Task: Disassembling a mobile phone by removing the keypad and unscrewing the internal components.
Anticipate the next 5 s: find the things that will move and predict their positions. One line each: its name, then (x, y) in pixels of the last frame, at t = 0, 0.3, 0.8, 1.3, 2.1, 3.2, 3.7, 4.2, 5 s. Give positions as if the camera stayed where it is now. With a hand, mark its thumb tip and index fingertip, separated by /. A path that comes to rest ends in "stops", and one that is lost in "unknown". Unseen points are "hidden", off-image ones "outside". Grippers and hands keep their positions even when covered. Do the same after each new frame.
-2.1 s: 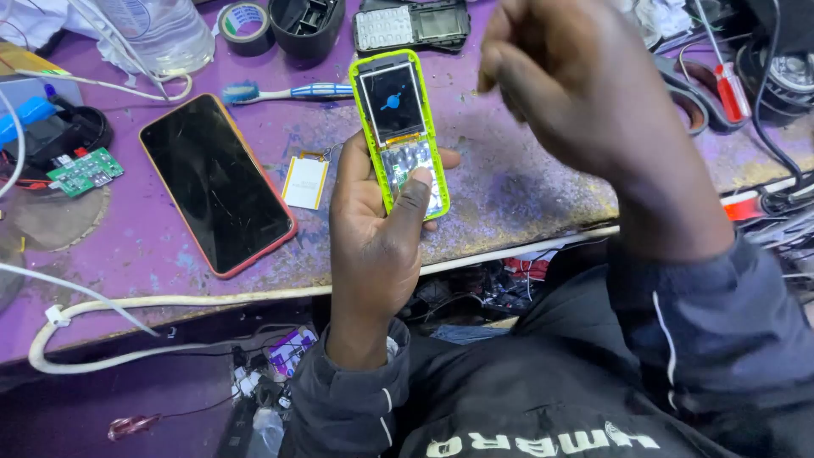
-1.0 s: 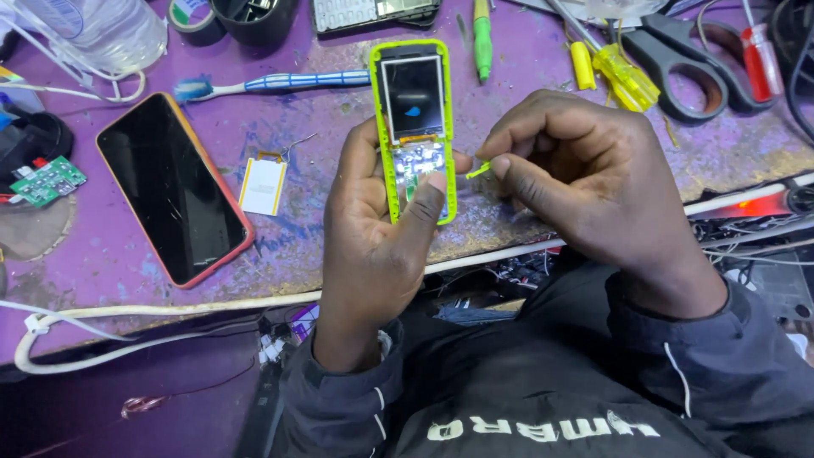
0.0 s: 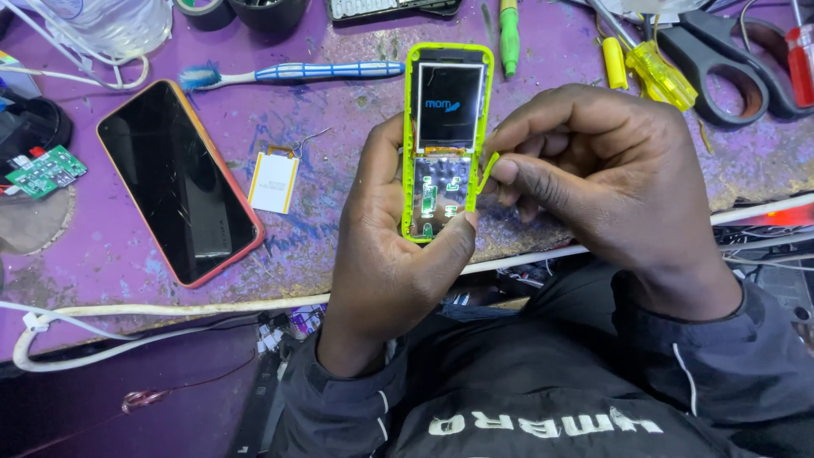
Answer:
lime green phone body: (445, 142) (448, 144) (448, 145) (452, 150) (431, 149) (407, 162) (407, 156) (412, 153) (436, 174)
black phone front cover with keypad: (389, 6) (389, 6) (389, 6) (389, 6) (389, 6) outside outside (617, 234) (572, 100)
left hand: (467, 211)/(445, 125) (465, 209)/(443, 126) (459, 203)/(442, 126) (470, 193)/(443, 130) (464, 184)/(440, 136) (443, 192)/(419, 145) (441, 185)/(413, 135) (450, 182)/(420, 136) (430, 158)/(444, 145)
right hand: (489, 169)/(495, 149) (481, 174)/(487, 159) (475, 176)/(493, 164) (475, 181)/(505, 146) (498, 124)/(528, 110) (418, 6)/outside outside (617, 250)/(659, 200) (572, 115)/(634, 7)

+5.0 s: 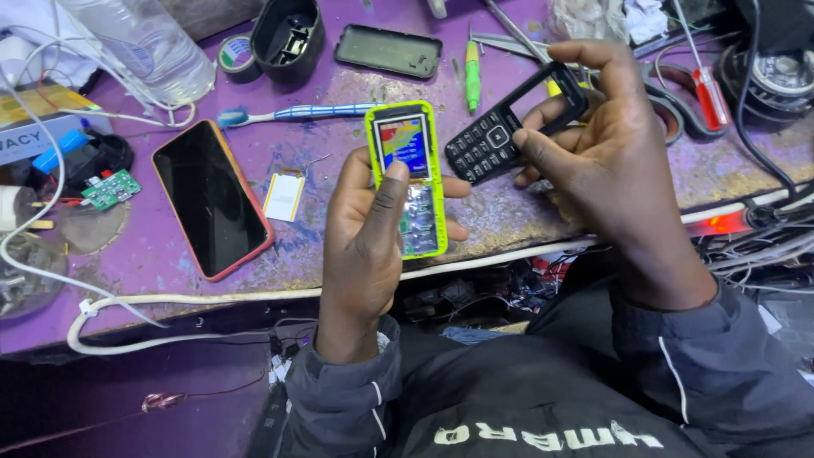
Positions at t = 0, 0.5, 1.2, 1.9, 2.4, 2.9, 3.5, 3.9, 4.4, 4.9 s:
lime green phone body: (407, 179) (419, 183) (441, 188) (452, 192) stops
black phone front cover with keypad: (515, 123) (508, 131) (511, 136) (472, 140) (437, 143) stops
left hand: (398, 164)/(416, 159) (413, 158)/(437, 147) (444, 162)/(458, 151) (449, 179)/(464, 150) (446, 184)/(462, 155) (453, 186)/(467, 158) stops
right hand: (521, 136)/(555, 55) (501, 151)/(523, 104) (512, 151)/(526, 112) (466, 148)/(459, 121) (450, 152)/(461, 128) (454, 154)/(465, 132) (456, 153)/(465, 130) (459, 153)/(463, 132) (460, 151)/(463, 132) (464, 156)/(463, 132)

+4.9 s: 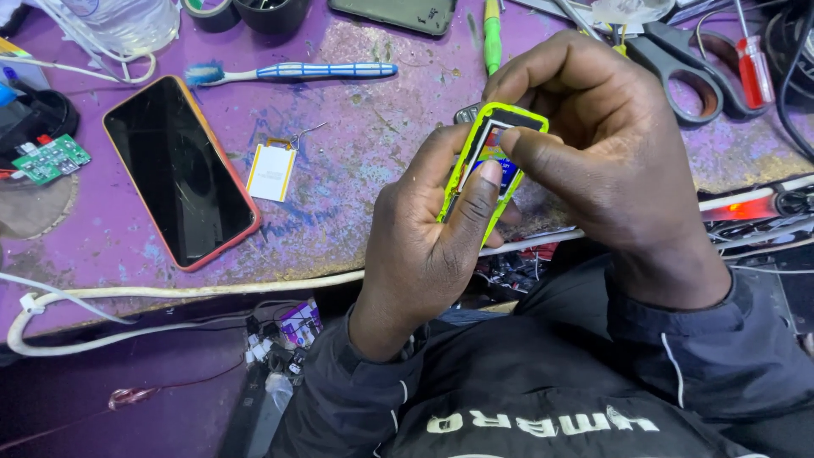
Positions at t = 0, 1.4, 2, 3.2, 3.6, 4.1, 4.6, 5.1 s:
right hand: (500, 130)/(502, 101) (491, 119)/(503, 102) (505, 106)/(503, 104) (494, 108)/(496, 104) (483, 113)/(495, 103) (486, 110)/(494, 104) (485, 111)/(494, 101) (491, 106)/(494, 101)

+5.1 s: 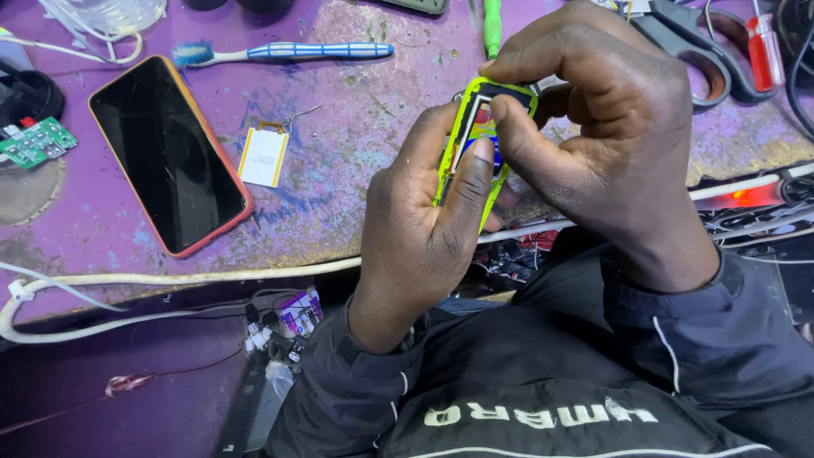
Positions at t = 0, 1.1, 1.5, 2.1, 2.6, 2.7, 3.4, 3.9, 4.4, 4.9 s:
lime green phone body: (480, 151) (481, 153) (481, 154) (483, 157) (493, 169) (495, 170) (495, 166) (496, 165) (509, 192) (548, 275)
left hand: (483, 144)/(488, 108) (490, 143)/(494, 111) (490, 142)/(495, 106) (493, 147)/(498, 115) (495, 166)/(496, 120) (497, 166)/(496, 120) (499, 164)/(495, 119) (500, 164)/(497, 118) (524, 192)/(533, 159) (568, 280)/(564, 253)
right hand: (489, 85)/(492, 81) (500, 82)/(496, 82) (486, 91)/(495, 79) (507, 106)/(496, 75) (493, 125)/(488, 98) (496, 127)/(491, 99) (502, 125)/(486, 98) (503, 121)/(487, 99) (531, 153)/(507, 130) (572, 244)/(551, 231)

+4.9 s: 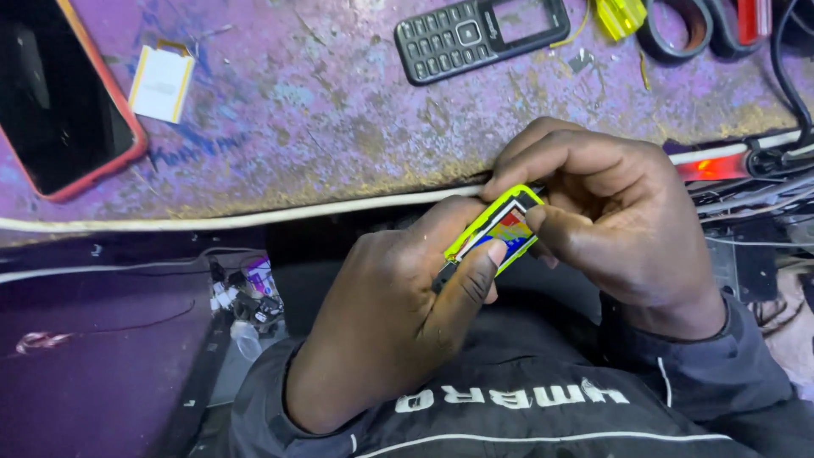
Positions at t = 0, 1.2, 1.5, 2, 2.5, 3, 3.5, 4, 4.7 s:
lime green phone body: (483, 244) (520, 300) (526, 292) (527, 283) (531, 283) (533, 281) stops
left hand: (498, 250)/(504, 220) (534, 305)/(540, 282) (540, 295)/(546, 278) (541, 287)/(548, 275) (548, 288)/(557, 276) (549, 286)/(555, 276) (549, 280)/(553, 271) (547, 283)/(551, 264) (547, 281)/(549, 262)
right hand: (515, 211)/(493, 194) (549, 270)/(530, 249) (549, 255)/(535, 243) (556, 252)/(536, 235) (563, 256)/(538, 236) (561, 247)/(542, 234) (566, 247)/(541, 231) (554, 250)/(542, 233) (558, 244)/(543, 229)

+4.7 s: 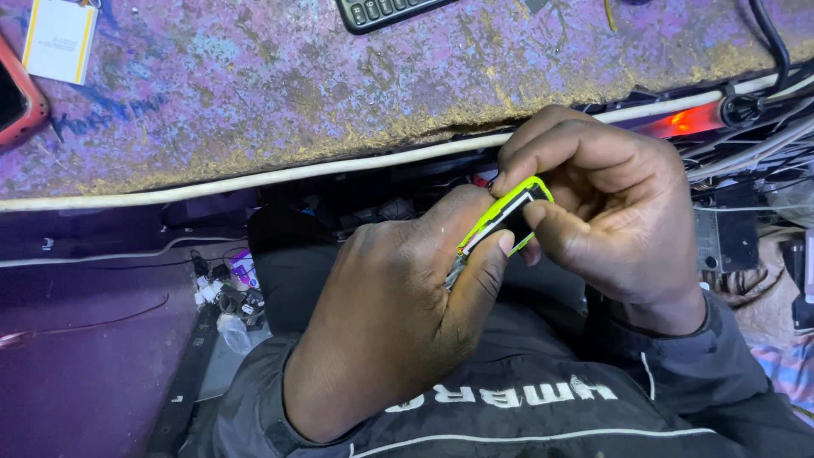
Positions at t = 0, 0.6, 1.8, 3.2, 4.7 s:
lime green phone body: (491, 237) (472, 211) (449, 184) (305, 169) (196, 53)
black phone front cover with keypad: (396, 10) (396, 10) (396, 10) (396, 10) outside
left hand: (502, 240)/(508, 222) (459, 217)/(500, 172) (480, 225)/(468, 158) (297, 189)/(336, 124) (115, 39)/(232, 4)
right hand: (516, 201)/(502, 187) (545, 186)/(520, 115) (470, 213)/(505, 173) (413, 169)/(425, 145) (431, 24)/outside

